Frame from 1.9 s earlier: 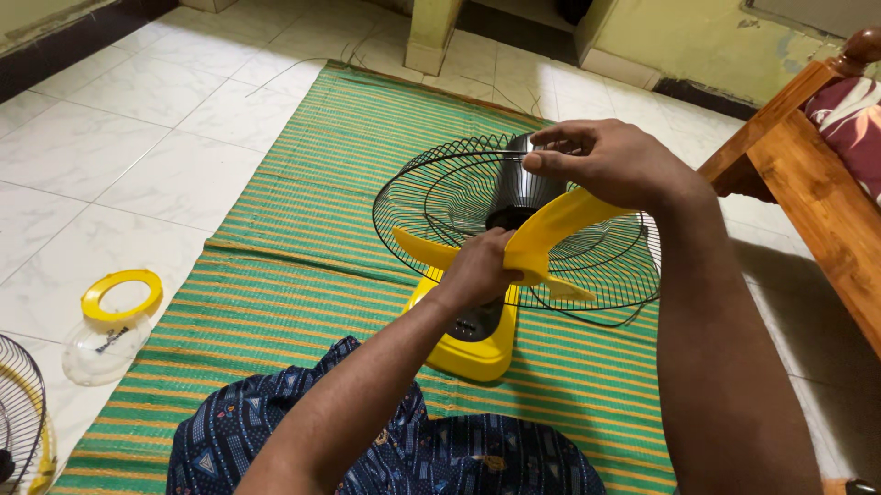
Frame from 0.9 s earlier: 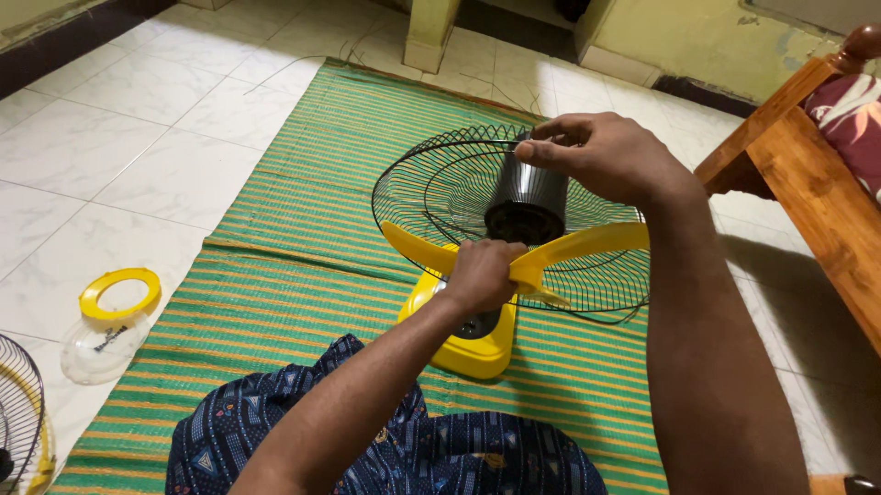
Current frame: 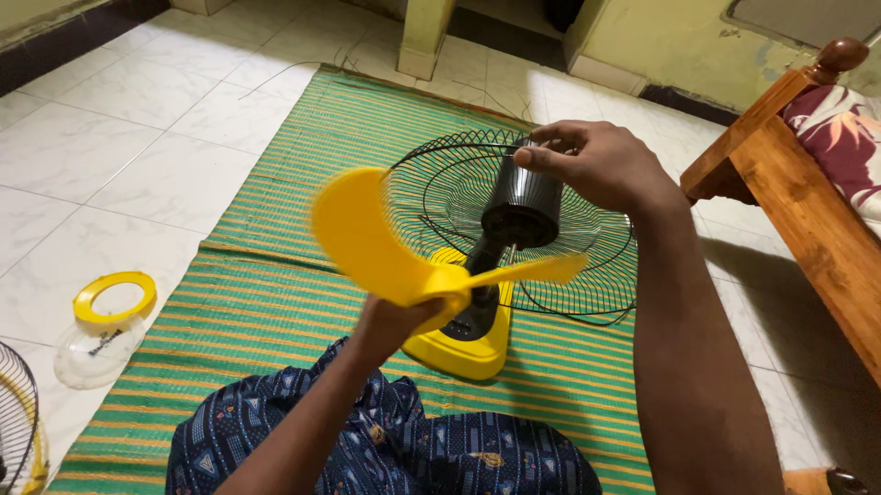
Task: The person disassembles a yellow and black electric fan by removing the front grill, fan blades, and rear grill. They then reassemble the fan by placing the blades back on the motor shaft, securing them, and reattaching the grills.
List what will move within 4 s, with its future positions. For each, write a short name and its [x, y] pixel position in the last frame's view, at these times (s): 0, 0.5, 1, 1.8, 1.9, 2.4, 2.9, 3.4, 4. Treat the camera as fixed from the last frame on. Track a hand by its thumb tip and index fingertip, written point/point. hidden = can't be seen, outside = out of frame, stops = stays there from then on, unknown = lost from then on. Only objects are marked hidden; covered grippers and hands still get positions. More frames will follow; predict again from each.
yellow three-blade fan propeller: [440, 289] [361, 302] [363, 301] [344, 289] [343, 289] [183, 337] outside outside outside
left hand: [441, 305]/[437, 279] [354, 309]/[358, 297] [340, 305]/[340, 282] [318, 307]/[340, 288] [314, 304]/[334, 283] [165, 341]/[121, 321] outside outside outside
right hand: [520, 159]/[533, 143] [538, 223]/[542, 212] [359, 329]/[365, 308] [326, 359]/[340, 287] [320, 364]/[334, 289] [239, 371]/[243, 307] outside outside outside/[71, 474]

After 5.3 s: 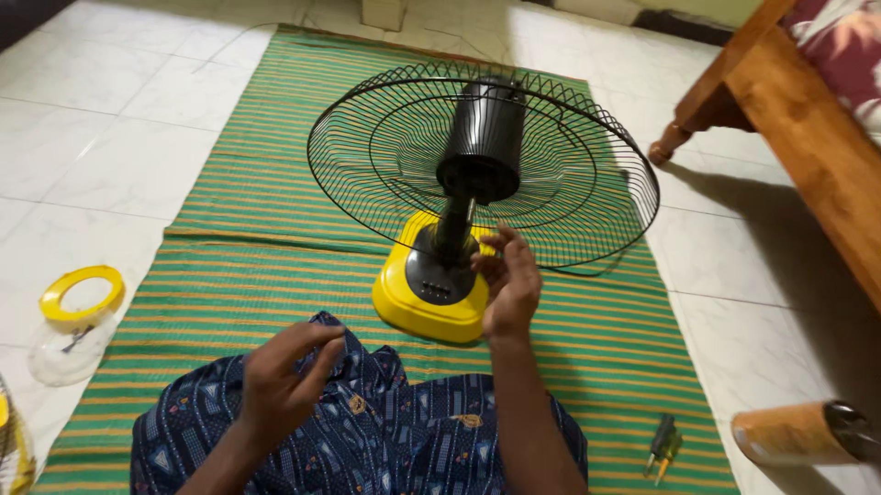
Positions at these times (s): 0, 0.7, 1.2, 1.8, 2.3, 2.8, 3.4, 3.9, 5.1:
yellow and black fan body with rear grill: [472, 190] [431, 195] [427, 191] [419, 174] [434, 176] [446, 189] [481, 201] [493, 209] [485, 213]
left hand: [340, 342]/[341, 332] [478, 193]/[448, 196] [480, 179]/[445, 199] [473, 174]/[435, 196] [483, 176]/[446, 198] [491, 185]/[452, 208] [488, 188]/[454, 210] [485, 188]/[450, 213] [463, 186]/[462, 236]
right hand: [513, 243]/[503, 224] [503, 226]/[490, 208] [500, 222]/[479, 208] [479, 254]/[458, 251] [486, 256]/[459, 255] [476, 280]/[461, 293] [523, 226]/[495, 236] [497, 204]/[460, 208] [481, 197]/[476, 222]

